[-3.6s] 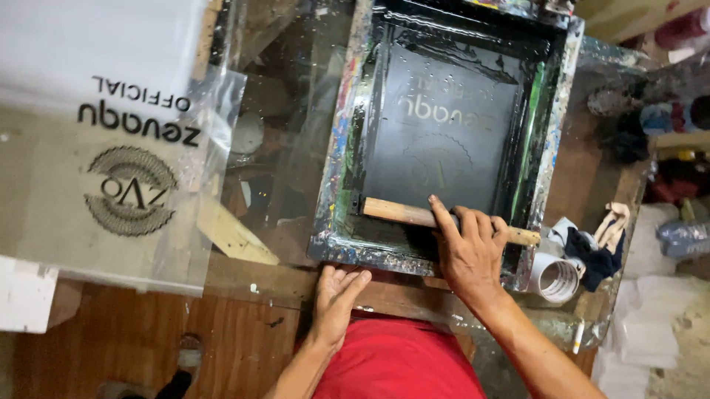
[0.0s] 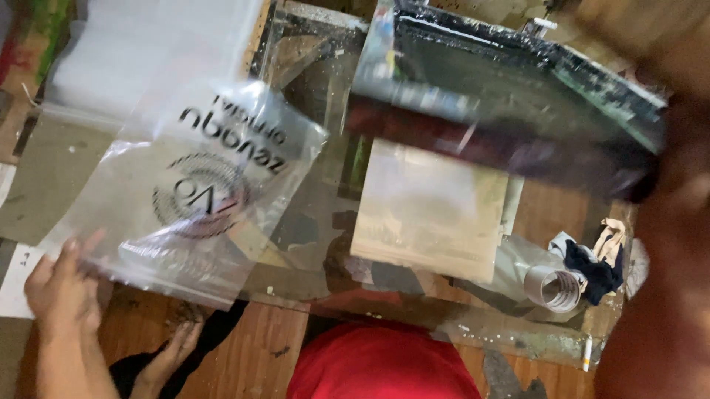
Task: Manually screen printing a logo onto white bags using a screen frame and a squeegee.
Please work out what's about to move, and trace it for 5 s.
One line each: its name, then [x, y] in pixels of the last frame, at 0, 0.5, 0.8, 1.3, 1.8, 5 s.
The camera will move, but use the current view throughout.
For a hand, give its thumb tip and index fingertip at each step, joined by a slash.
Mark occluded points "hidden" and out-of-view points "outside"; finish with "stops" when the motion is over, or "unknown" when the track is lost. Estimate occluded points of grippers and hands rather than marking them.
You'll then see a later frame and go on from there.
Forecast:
wooden squeegee: [643, 39] [515, 210] [494, 77] [467, 172] [459, 222] hidden
paint-stained screen frame: [505, 100] [469, 151] [459, 152] [454, 153] [452, 152] hidden
clear plastic zip bag: [200, 194] [197, 228] [197, 228] hidden hidden hidden
clear plastic zip bag: [430, 205] hidden hidden hidden hidden [183, 181]
left hand: [73, 240]/[74, 258] [388, 289]/[372, 278] [380, 282]/[354, 291] [376, 277]/[356, 286] [373, 268]/[358, 282] [78, 224]/[43, 236]
right hand: [679, 124]/[665, 122] [534, 222]/[527, 199] [491, 91]/[486, 68] [463, 172]/[460, 168] [445, 232]/[440, 206] unknown

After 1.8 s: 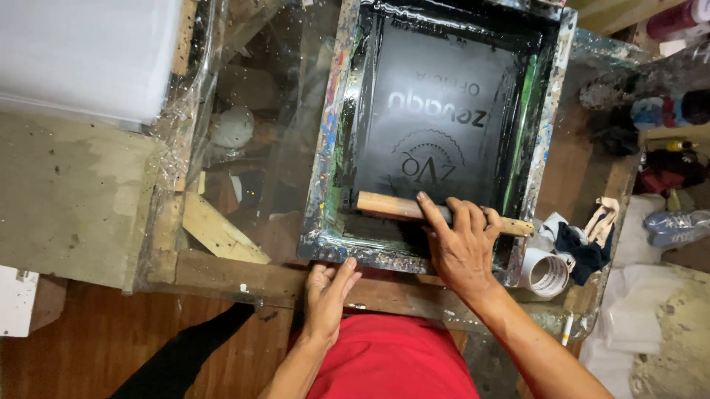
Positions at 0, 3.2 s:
left hand: [350, 263]/[333, 278] outside

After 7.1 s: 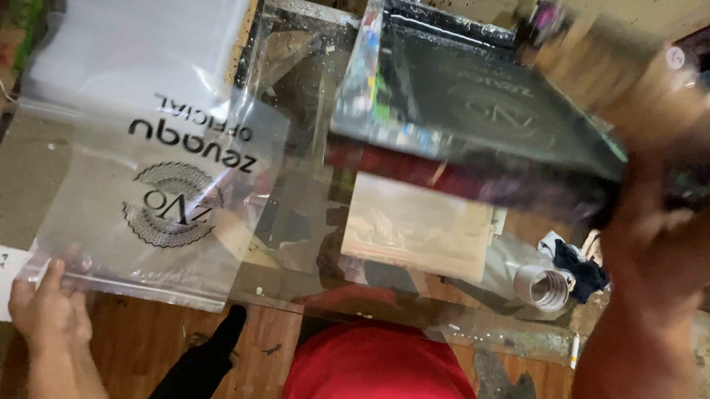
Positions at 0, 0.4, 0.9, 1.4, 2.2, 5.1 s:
wooden squeegee: hidden [500, 231] [466, 74] [448, 217] [455, 138] hidden
paint-stained screen frame: hidden [457, 141] [443, 156] [441, 151] [442, 150] hidden
clear plastic zip bag: [166, 199] [175, 217] [175, 217] [175, 217] [175, 217] hidden
clear plastic zip bag: [419, 222] hidden hidden hidden hidden [237, 181]
left hand: [65, 262]/[40, 263] [382, 296]/[367, 262] [371, 286]/[356, 287] [368, 277]/[349, 287] [365, 266]/[362, 274] [129, 223]/[118, 230]

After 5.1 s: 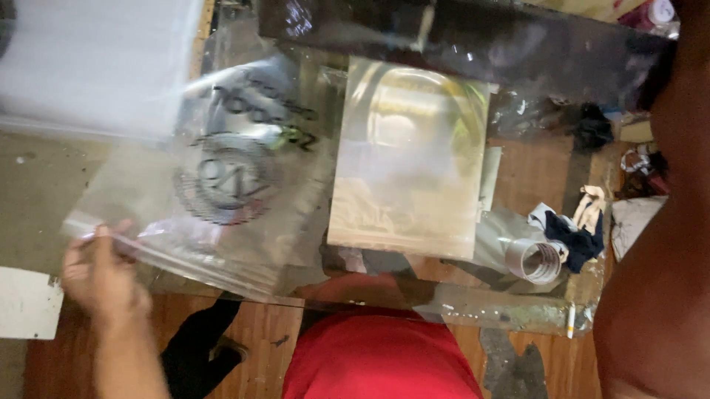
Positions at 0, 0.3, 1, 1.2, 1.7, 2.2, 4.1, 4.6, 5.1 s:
wooden squeegee: hidden hidden [440, 225] [438, 175] [440, 103] [429, 194] hidden hidden hidden
clear plastic zip bag: [216, 177] [153, 188] [165, 188] [165, 188] [165, 188] [165, 188] hidden hidden hidden
clear plastic zip bag: [410, 161] [410, 161] hidden hidden hidden hidden [407, 148] [410, 149] [222, 206]
left hand: [107, 229]/[95, 237] [82, 276]/[38, 285] [362, 275]/[338, 283] [362, 272]/[339, 280] [351, 260]/[340, 275] [351, 258]/[345, 257] [336, 221]/[334, 219] [345, 222]/[350, 218] [131, 257]/[90, 251]

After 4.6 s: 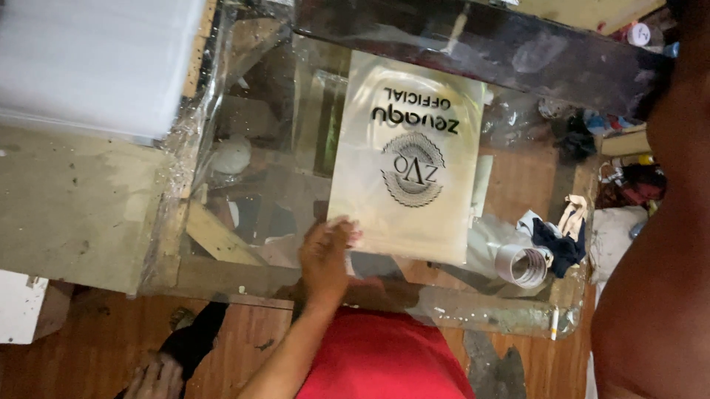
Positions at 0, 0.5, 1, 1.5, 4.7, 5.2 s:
wooden squeegee: hidden hidden [456, 210] [438, 54] hidden hidden
paint-stained screen frame: hidden hidden [428, 131] [419, 143] hidden hidden
clear plastic zip bag: [408, 157] [217, 208] [127, 311] hidden hidden hidden
clear plastic zip bag: hidden [399, 211] hidden hidden [414, 163] [410, 164]
left hand: [343, 226]/[347, 223] [123, 257]/[80, 250] [364, 295]/[338, 287] [350, 279]/[328, 288] [356, 232]/[337, 224] [337, 234]/[344, 222]

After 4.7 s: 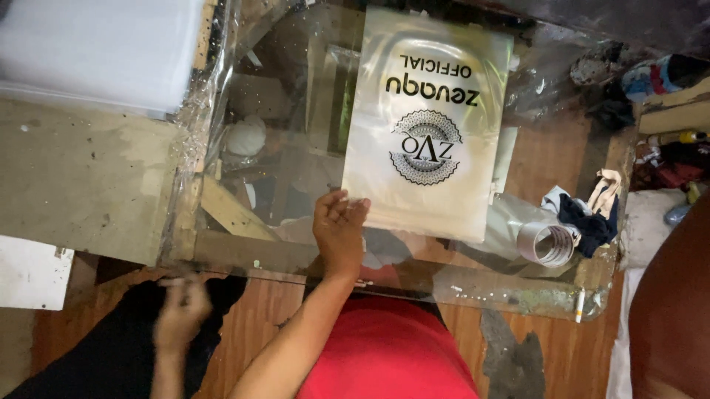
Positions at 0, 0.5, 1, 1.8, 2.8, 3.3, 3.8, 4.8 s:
wooden squeegee: hidden hidden hidden [444, 192] [468, 80] hidden hidden hidden
paint-stained screen frame: hidden hidden hidden [438, 112] [438, 105] [490, 54] [540, 4] [531, 3]
clear plastic zip bag: [427, 131] [423, 130] [177, 150] hidden hidden hidden hidden hidden
clear plastic zip bag: hidden hidden [412, 182] [412, 182] [412, 182] [412, 182] [426, 126] [424, 120]
left hand: [366, 203]/[347, 195] [345, 203]/[353, 191] [116, 235]/[72, 234] [361, 242]/[350, 241] [369, 251]/[350, 254] [364, 211]/[331, 183] [350, 199]/[346, 196] [362, 183]/[361, 183]

